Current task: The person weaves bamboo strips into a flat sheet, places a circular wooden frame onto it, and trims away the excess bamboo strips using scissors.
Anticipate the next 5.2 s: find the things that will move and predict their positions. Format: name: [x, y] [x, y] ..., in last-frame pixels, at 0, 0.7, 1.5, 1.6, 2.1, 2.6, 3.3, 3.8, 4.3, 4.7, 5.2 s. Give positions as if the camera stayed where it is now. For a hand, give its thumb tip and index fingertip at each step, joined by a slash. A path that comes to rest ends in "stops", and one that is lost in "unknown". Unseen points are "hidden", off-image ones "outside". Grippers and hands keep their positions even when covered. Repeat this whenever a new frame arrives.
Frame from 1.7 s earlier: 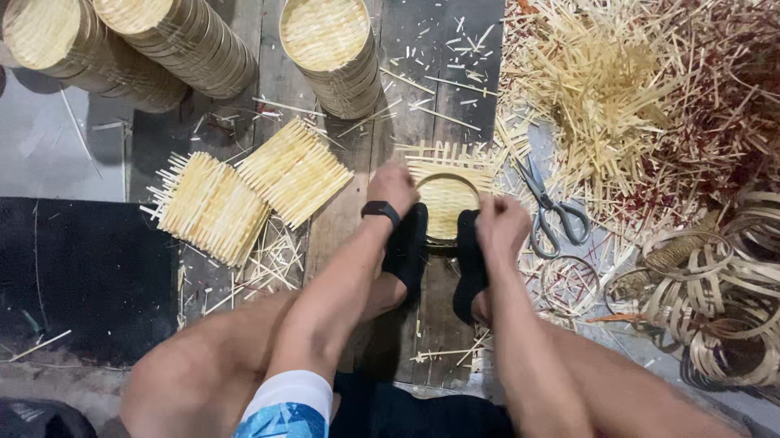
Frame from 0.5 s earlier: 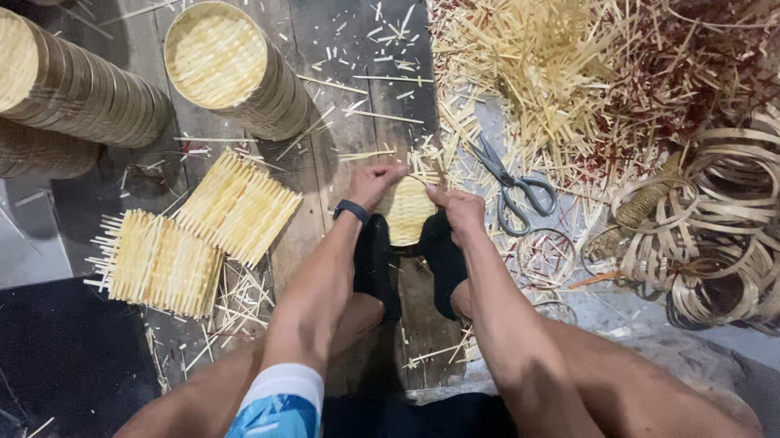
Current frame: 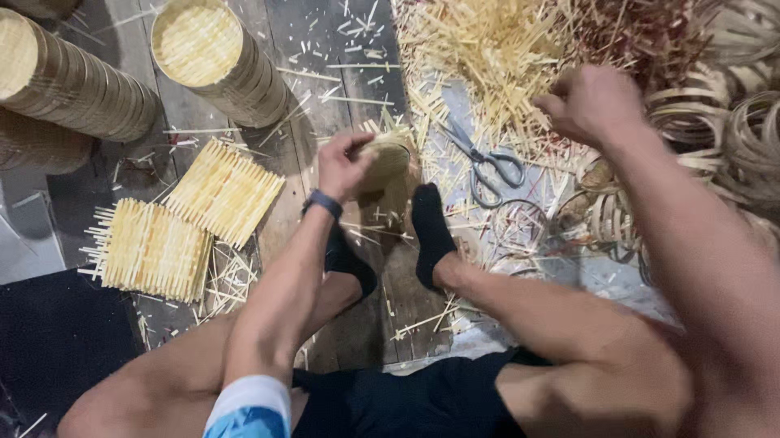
large metal scissors: [478, 159] [475, 174] [471, 167] [482, 177] [447, 192] [466, 201] [443, 185] [445, 179] stops
woven bamboo sheet with round rim: [385, 162] [385, 193] [396, 190] stops
left hand: [374, 159]/[373, 145] [395, 198]/[378, 167] [386, 212]/[399, 179] [388, 213]/[398, 181] [380, 210]/[402, 193] [404, 196]/[368, 165] [409, 194]/[372, 162] [400, 200]/[383, 165] [393, 204]/[389, 173] [401, 202]/[392, 171] [416, 192]/[389, 168]
right hand: [535, 109]/[550, 109] [490, 205]/[501, 185] [453, 188]/[456, 199] [448, 192]/[448, 205] [437, 206]/[448, 215] [456, 216]/[479, 217] [456, 202]/[474, 191] [462, 193]/[476, 183] [462, 190]/[473, 182] [459, 189]/[470, 174] [454, 196]/[475, 177]

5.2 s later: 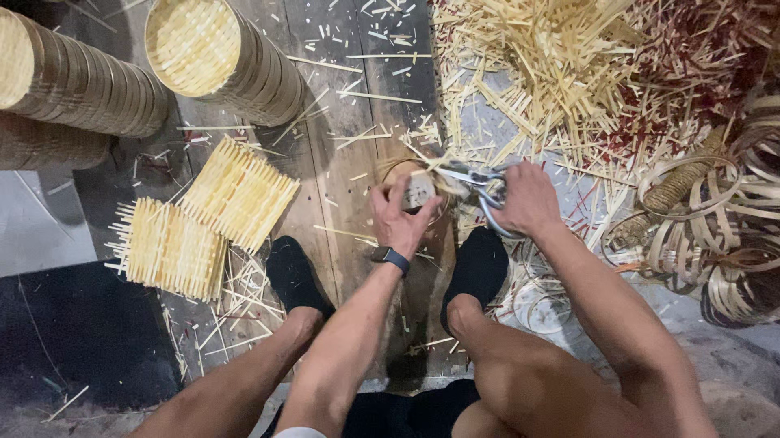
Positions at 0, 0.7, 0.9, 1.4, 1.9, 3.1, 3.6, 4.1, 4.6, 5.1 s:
large metal scissors: [475, 181] [489, 199] [473, 190] [463, 188] [471, 188] [468, 188] [467, 185] [530, 155] stops
round wooden mold with block handle: [413, 192] [410, 194] [414, 195] [410, 200] [409, 198] [419, 204] [415, 208] [423, 211] [423, 211] [426, 199]
woven bamboo sheet with round rim: [413, 196] [410, 197] [414, 198] [410, 202] [409, 202] [419, 207] [415, 210] [423, 214] [423, 214] [426, 203]
left hand: [438, 201]/[408, 173] [431, 201]/[404, 173] [431, 215]/[424, 175] [430, 210]/[398, 175] [422, 211]/[401, 179] [427, 222]/[431, 193] [410, 229]/[428, 204] [411, 197]/[398, 175] [407, 177]/[406, 180] [387, 189]/[394, 190]
right hand: [484, 203]/[511, 180] [493, 215]/[515, 202] [483, 210]/[507, 192] [487, 201]/[501, 188] [491, 199]/[504, 188] [488, 203]/[507, 186] [486, 198]/[502, 183] [519, 188]/[544, 171] [448, 197]/[449, 197] [452, 212]/[453, 218]

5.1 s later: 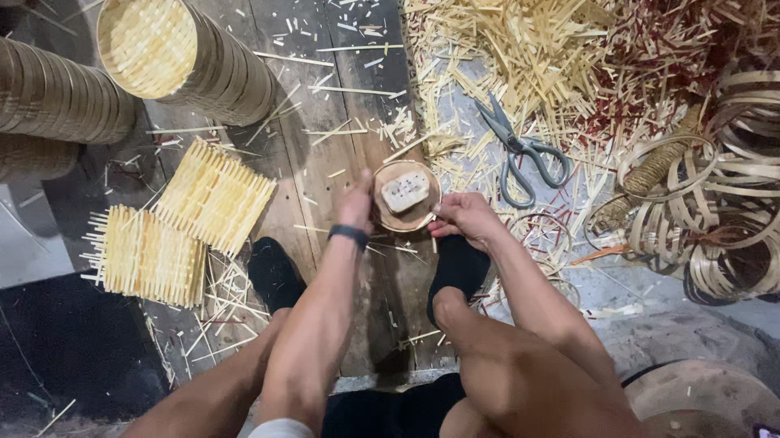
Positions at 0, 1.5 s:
round wooden mold with block handle: [406, 193] [470, 181]
woven bamboo sheet with round rim: [406, 198] [369, 185]
left hand: [370, 186]/[377, 187] [389, 189]/[370, 173]
right hand: [435, 206]/[436, 212] [499, 185]/[472, 189]

